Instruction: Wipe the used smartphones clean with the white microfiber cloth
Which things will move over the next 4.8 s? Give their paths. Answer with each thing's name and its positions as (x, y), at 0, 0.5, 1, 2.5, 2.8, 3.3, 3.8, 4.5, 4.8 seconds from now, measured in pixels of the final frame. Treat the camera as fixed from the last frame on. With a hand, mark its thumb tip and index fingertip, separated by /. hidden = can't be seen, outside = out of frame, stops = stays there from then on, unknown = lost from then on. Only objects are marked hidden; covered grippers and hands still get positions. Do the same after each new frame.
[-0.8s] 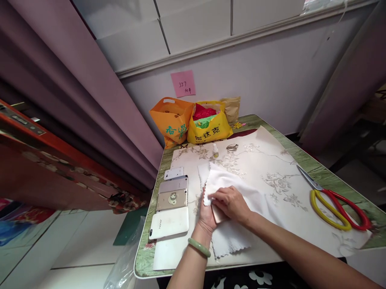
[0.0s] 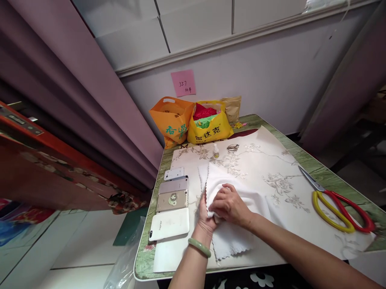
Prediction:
rose-gold smartphone with white front: (221, 212) (223, 211) (216, 195) (220, 208) (220, 204) (219, 203) (224, 208) (225, 199) (216, 191)
white microfiber cloth: (234, 193) (238, 196) (242, 202) (235, 189) (238, 193) (240, 196) (242, 196) (241, 202) (243, 200)
right hand: (214, 206)/(210, 210) (211, 187)/(209, 185) (226, 222)/(228, 221) (231, 194)/(229, 197) (241, 185)/(239, 186) (233, 211)/(232, 210) (223, 184)/(226, 187) (228, 183)/(229, 188) (230, 190)/(229, 195)

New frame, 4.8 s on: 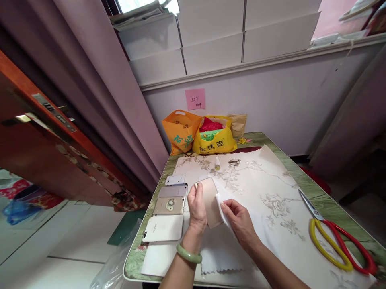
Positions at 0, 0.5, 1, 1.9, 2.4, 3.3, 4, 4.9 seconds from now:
rose-gold smartphone with white front: (210, 202) (211, 202) (205, 196) (227, 212) (223, 217) (206, 201) (211, 202) hidden
white microfiber cloth: (234, 215) (235, 215) (239, 215) (242, 217) (240, 214) (243, 226) (238, 218) (243, 206)
left hand: (203, 185)/(207, 188) (200, 185)/(204, 188) (188, 186)/(193, 186) (222, 215)/(224, 217) (226, 211)/(227, 211) (209, 196)/(210, 195) (207, 197)/(210, 203) unknown
right hand: (223, 203)/(222, 208) (222, 202)/(222, 208) (225, 204)/(222, 206) (237, 186)/(234, 192) (229, 191)/(227, 197) (218, 210)/(218, 217) (229, 192)/(226, 200) (254, 184)/(247, 183)

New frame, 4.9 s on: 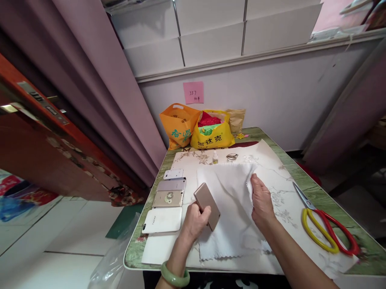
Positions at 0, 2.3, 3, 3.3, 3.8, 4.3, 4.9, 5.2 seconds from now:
rose-gold smartphone with white front: hidden (214, 218) (210, 209) (210, 204) (212, 205) stops
white microfiber cloth: (240, 197) (233, 203) (238, 200) (233, 200) (230, 201) (237, 210) (233, 202) (235, 208)
right hand: (251, 176)/(244, 176) (213, 206)/(211, 203) (241, 181)/(240, 179) (229, 191)/(229, 187) (213, 201)/(210, 201) (216, 220)/(210, 216) (218, 199)/(213, 196) (214, 211)/(208, 208)

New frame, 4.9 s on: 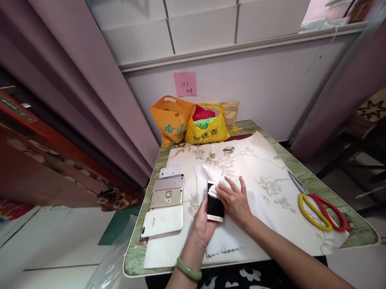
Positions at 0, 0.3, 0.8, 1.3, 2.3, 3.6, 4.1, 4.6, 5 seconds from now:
white microfiber cloth: (235, 194) (238, 200) (243, 202) (238, 194) (239, 201) (239, 193) (243, 199) (245, 190) (247, 184)
right hand: (219, 193)/(215, 190) (217, 205)/(211, 204) (221, 211)/(213, 204) (219, 193)/(214, 183) (218, 213)/(212, 198) (215, 196)/(212, 184) (227, 215)/(220, 208) (248, 164)/(245, 171) (263, 154)/(258, 157)

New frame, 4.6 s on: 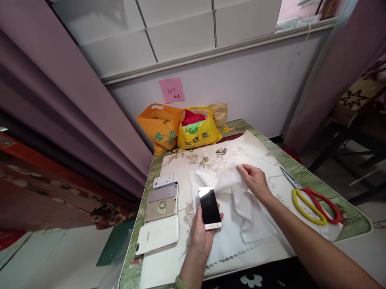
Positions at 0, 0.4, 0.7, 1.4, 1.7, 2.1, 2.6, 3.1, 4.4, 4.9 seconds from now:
white microfiber cloth: (238, 193) (241, 186) (239, 199) (230, 196) (230, 194) (231, 190) (233, 194) (232, 198) (231, 190) (228, 195)
left hand: (201, 203)/(207, 199) (200, 203)/(205, 198) (200, 203)/(206, 199) (193, 205)/(201, 194) (194, 202)/(203, 196) (200, 201)/(209, 199) (197, 202)/(206, 198) (192, 202)/(204, 194) (203, 205)/(209, 202) (200, 206)/(204, 200)
right hand: (239, 166)/(238, 172) (252, 154)/(250, 156) (229, 185)/(222, 180) (190, 210)/(188, 190) (189, 192)/(190, 175) (198, 177)/(202, 163) (198, 204)/(198, 185) (192, 218)/(191, 194) (217, 193)/(215, 192) (208, 210)/(205, 212)

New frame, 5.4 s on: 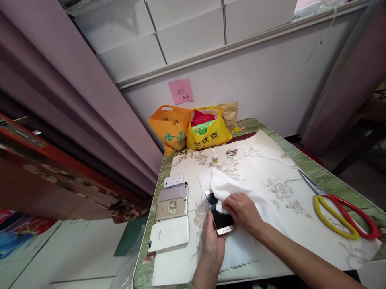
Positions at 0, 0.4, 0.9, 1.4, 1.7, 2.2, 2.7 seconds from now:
right hand: (224, 203)/(226, 208) (219, 206)/(218, 209) (224, 200)/(221, 202) (214, 208)/(215, 211) (221, 186)/(222, 189) (225, 214)/(226, 217) (220, 188)/(220, 191)

